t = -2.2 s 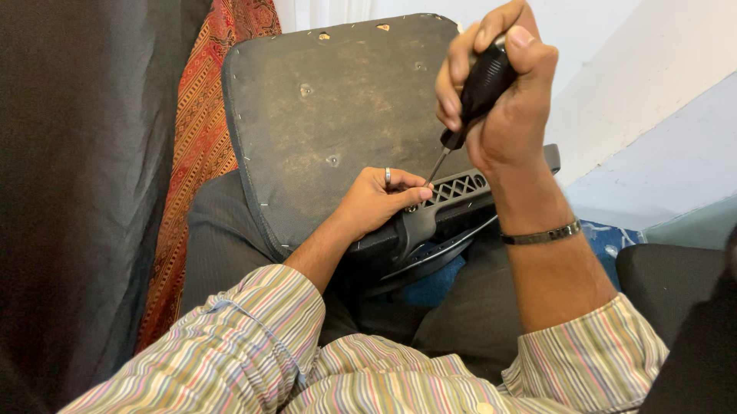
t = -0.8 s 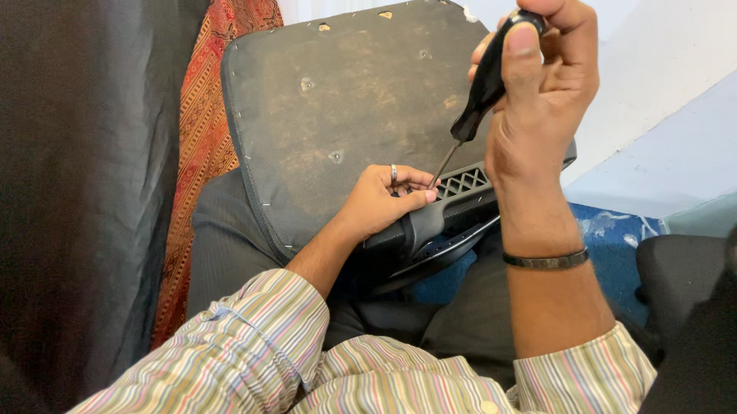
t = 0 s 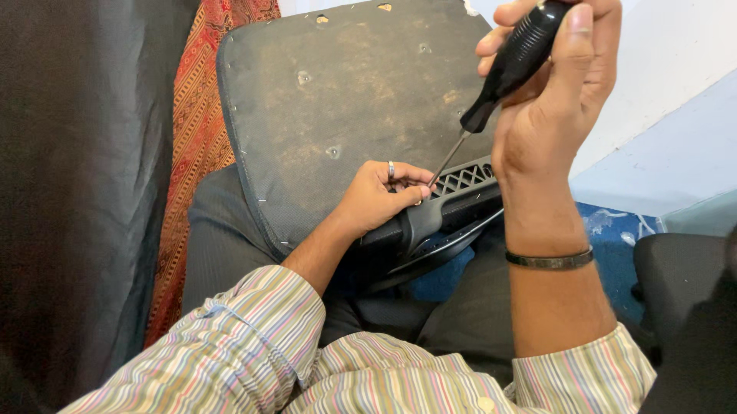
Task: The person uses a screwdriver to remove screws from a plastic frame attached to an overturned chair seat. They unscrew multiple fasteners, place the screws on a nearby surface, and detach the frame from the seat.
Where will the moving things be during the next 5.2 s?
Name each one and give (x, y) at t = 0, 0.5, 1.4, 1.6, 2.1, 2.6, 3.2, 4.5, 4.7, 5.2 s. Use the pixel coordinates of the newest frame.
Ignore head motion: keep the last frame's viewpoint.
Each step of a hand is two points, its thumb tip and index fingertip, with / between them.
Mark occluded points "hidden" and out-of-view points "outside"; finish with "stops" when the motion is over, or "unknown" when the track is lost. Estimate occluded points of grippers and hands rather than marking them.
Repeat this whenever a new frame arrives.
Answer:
long black-handled screwdriver: (488, 97) (480, 100) (473, 100) (483, 97) (474, 94) (473, 97) (483, 94) (486, 96) (478, 96) (479, 97)
left hand: (426, 193)/(433, 182) (409, 164)/(429, 173) (430, 190)/(429, 183) (430, 193)/(427, 185) (430, 188)/(429, 176) (414, 164)/(429, 172) (428, 190)/(436, 176) (421, 194)/(426, 180) (420, 188)/(427, 171) (412, 176)/(427, 166)
right hand: (574, 25)/(542, 21) (542, 32)/(528, 18) (506, 26)/(516, 9) (547, 27)/(533, 4) (532, 29)/(520, 1) (536, 21)/(516, 0) (522, 22)/(528, 10) (525, 39)/(537, 2) (531, 43)/(529, 6) (531, 21)/outside

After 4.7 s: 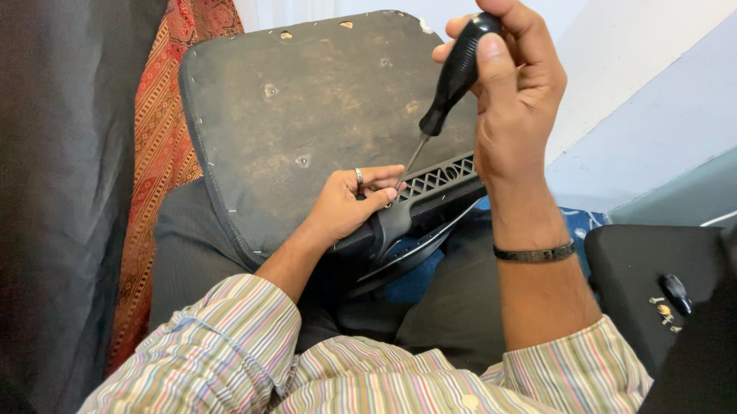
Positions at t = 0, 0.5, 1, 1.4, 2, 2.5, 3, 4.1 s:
left hand: (394, 193)/(401, 176) (386, 182)/(401, 171) (397, 187)/(405, 181) (398, 193)/(405, 183) (372, 164)/(397, 176) (398, 190)/(404, 179) (379, 163)/(402, 171) (396, 188)/(406, 177)
right hand: (489, 53)/(486, 18) (487, 32)/(479, 3) (493, 30)/(488, 2) (487, 37)/(478, 6) (468, 37)/(476, 5) (495, 26)/outside (448, 58)/(488, 3) (499, 30)/(482, 6)

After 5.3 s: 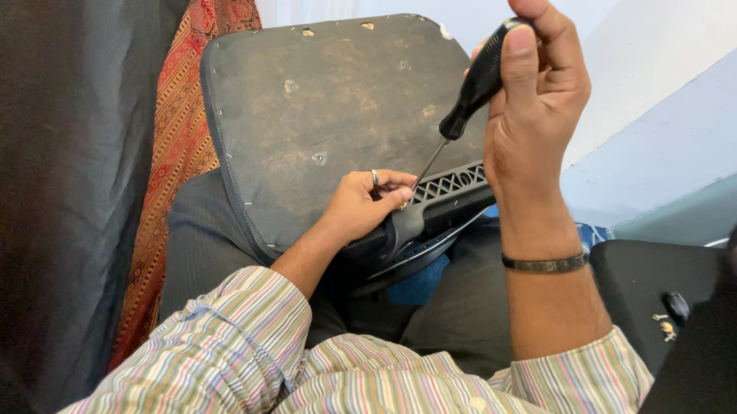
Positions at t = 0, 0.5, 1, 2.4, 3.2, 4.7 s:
long black-handled screwdriver: (465, 106) (451, 102) (455, 106) (362, 59) (323, 64) (346, 60)
left hand: (407, 193)/(413, 182) (413, 195)/(414, 185) (413, 196)/(413, 188) (384, 165)/(389, 160) (373, 157)/(377, 153) (375, 159)/(379, 155)
right hand: (533, 30)/(514, 13) (497, 65)/(498, 26) (496, 46)/(503, 5) (421, 134)/(418, 131) (393, 210)/(388, 194) (402, 206)/(391, 207)

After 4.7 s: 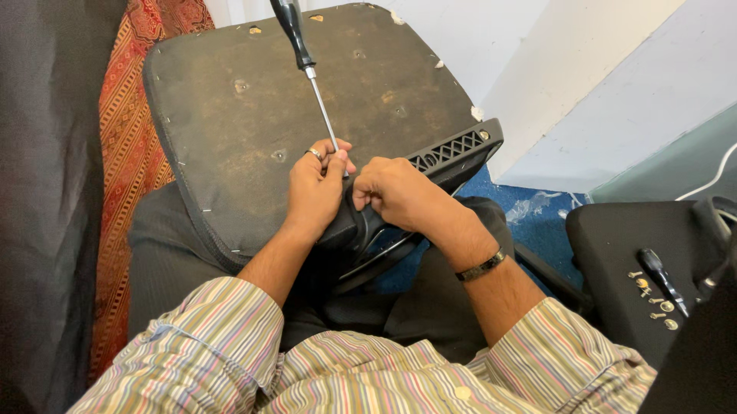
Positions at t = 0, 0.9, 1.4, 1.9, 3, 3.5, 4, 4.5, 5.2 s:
long black-handled screwdriver: (302, 55) (293, 58) (352, 33) (625, 82) (589, 112) (590, 96) (543, 93) (540, 97) (534, 98)
black chair seat with plastic armrest frame: (302, 124) (302, 124) (302, 124) (302, 124) (302, 124) (297, 145) (331, 136) (318, 117) (319, 112)
small metal screw: hidden (363, 194) (428, 141) hidden hidden hidden hidden hidden hidden
small metal screw: (484, 135) (484, 135) (484, 135) (484, 135) (484, 135) (484, 135) (484, 135) (484, 135) (448, 198)
left hand: (343, 154)/(348, 150) (341, 143)/(348, 141) (385, 121)/(390, 116) (600, 172)/(604, 171) (541, 204)/(544, 200) (404, 234)/(398, 171) (344, 258)/(369, 196) (313, 228)/(339, 179) (335, 211)/(347, 171)
right hand: (375, 201)/(363, 203) (356, 206)/(360, 195) (435, 144)/(432, 135) (626, 192)/(630, 186) (627, 108)/(643, 92) (599, 78)/(706, 33) (560, 75)/(640, 18) (558, 78)/(638, 21) (537, 70)/(606, 26)

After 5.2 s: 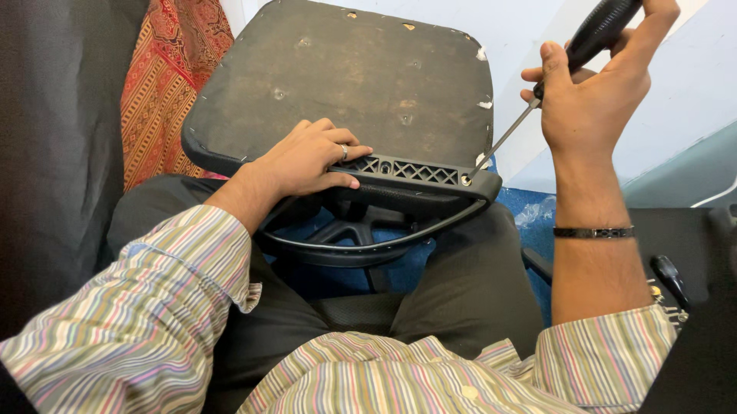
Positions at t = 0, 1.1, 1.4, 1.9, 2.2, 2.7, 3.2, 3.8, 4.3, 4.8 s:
long black-handled screwdriver: (553, 78) (540, 96) (558, 88) (550, 86) (548, 87) (545, 82) (548, 91) stops
left hand: (356, 188)/(369, 152) (469, 202)/(474, 180) (468, 201)/(472, 178) (465, 200)/(473, 177) (468, 201)/(475, 179) (469, 201)/(474, 177) (515, 145)/(520, 128) (515, 146)/(498, 137) (521, 141)/(521, 127) (516, 149)/(498, 137)
right hand: (556, 53)/(622, 6) (588, 13)/(581, 11) (644, 19)/(622, 10) (645, 2)/(613, 5) outside/(611, 2) outside (631, 1)/(604, 9) outside (612, 9)/outside (581, 4)/outside

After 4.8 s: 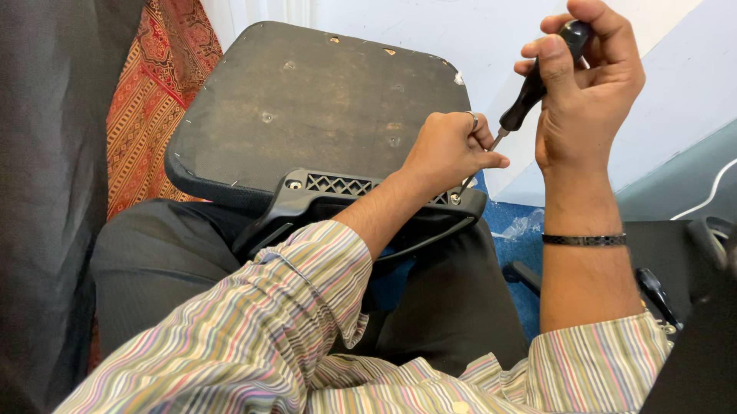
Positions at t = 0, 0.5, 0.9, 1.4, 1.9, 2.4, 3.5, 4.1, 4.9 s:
long black-handled screwdriver: (521, 107) (524, 103) (523, 104) (527, 102) (530, 106) (525, 101) (534, 99) (527, 96) (394, 84)
left hand: (497, 164)/(479, 152) (502, 157)/(496, 148) (502, 157)/(495, 148) (501, 154)/(490, 147) (502, 160)/(485, 151) (501, 151)/(506, 142) (490, 155)/(501, 139) (495, 159)/(491, 148) (365, 132)/(376, 131)
right hand: (551, 32)/(571, 7) (558, 30)/(575, 12) (559, 34)/(577, 7) (577, 33)/(584, 8) (581, 39)/(593, 11) (583, 29)/(579, 19) (611, 35)/(596, 10) (580, 33)/(583, 13) (453, 190)/(471, 195)

